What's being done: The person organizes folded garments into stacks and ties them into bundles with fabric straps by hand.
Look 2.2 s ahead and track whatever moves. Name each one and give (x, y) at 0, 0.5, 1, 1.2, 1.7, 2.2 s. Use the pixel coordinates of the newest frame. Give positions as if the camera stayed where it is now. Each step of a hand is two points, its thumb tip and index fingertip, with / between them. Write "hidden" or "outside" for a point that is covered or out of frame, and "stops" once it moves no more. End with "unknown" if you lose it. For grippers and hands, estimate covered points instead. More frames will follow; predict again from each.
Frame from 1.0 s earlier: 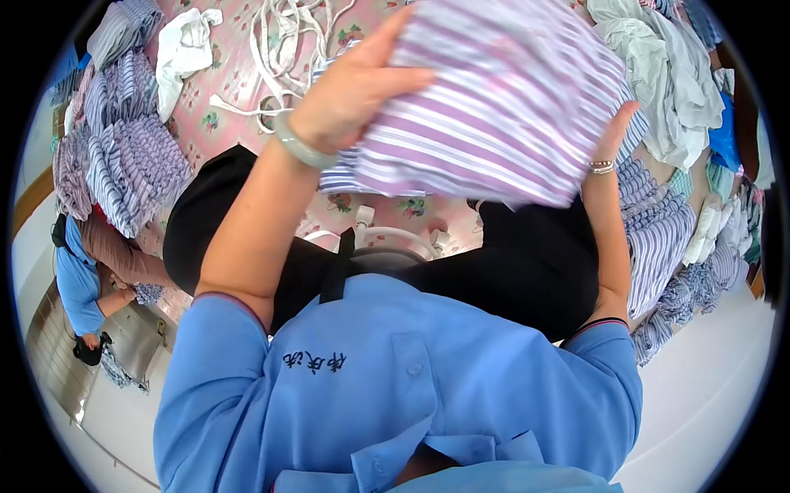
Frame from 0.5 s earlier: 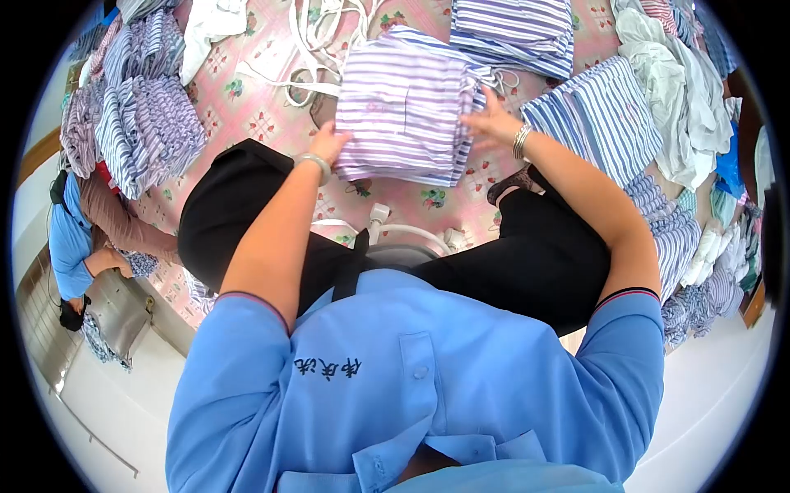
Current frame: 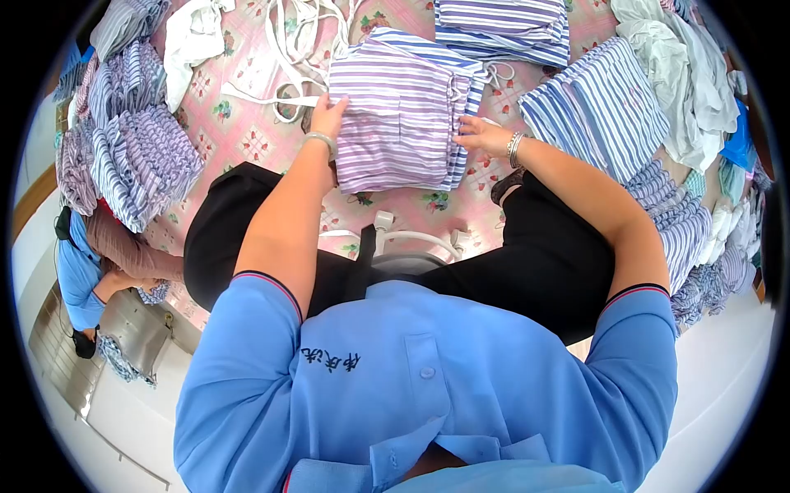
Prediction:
folded purple-and-white striped garment: (395, 120) (397, 120) (428, 78) stops
folded blue-and-white striped garment: (596, 111) (596, 111) (615, 111) (627, 117) (542, 79) (402, 108)
left hand: (348, 96)/(343, 91) (339, 85)/(325, 73) (510, 63)/(518, 55) (563, 56)/(565, 69) (600, 66)/(611, 45) (279, 172)/(288, 110)
right hand: (455, 139)/(460, 122) (555, 73)/(553, 72) (594, 74)/(607, 71) (629, 91)/(633, 82) (611, 66)/(575, 62) (507, 124)/(503, 70)

